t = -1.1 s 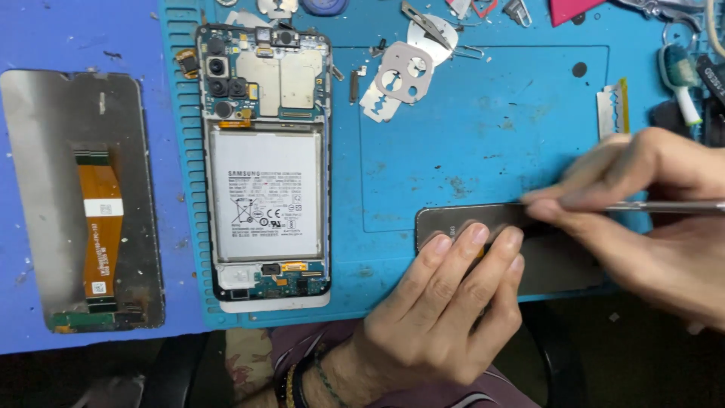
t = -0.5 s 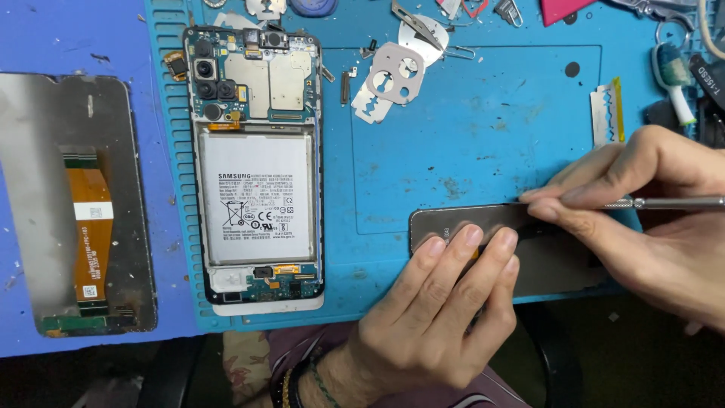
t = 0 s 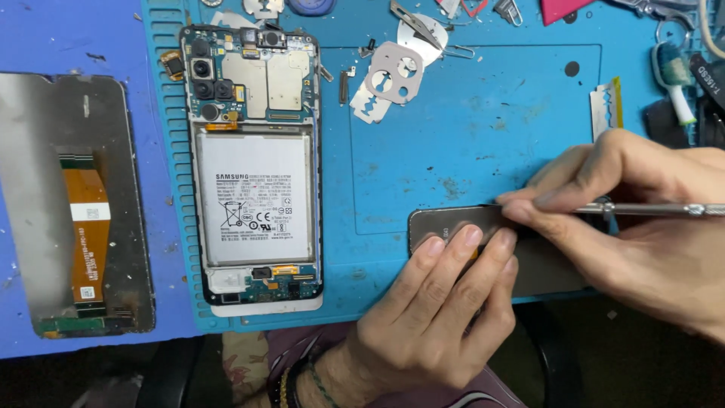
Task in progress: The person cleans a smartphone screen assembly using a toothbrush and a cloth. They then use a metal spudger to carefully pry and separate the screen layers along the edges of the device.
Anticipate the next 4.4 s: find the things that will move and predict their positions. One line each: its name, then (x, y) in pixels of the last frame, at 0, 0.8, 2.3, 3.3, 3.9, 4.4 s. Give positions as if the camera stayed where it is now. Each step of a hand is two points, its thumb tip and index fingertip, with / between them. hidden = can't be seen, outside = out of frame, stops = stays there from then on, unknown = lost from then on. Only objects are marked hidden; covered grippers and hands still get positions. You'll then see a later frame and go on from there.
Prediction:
thin metal spudger: (614, 209) (693, 177) (629, 199) (615, 202) (612, 209) (609, 203)
right hand: (526, 216)/(581, 216) (619, 188)/(632, 197) (537, 214)/(586, 203) (532, 215)/(578, 206) (529, 217)/(580, 213) (522, 211)/(576, 212)

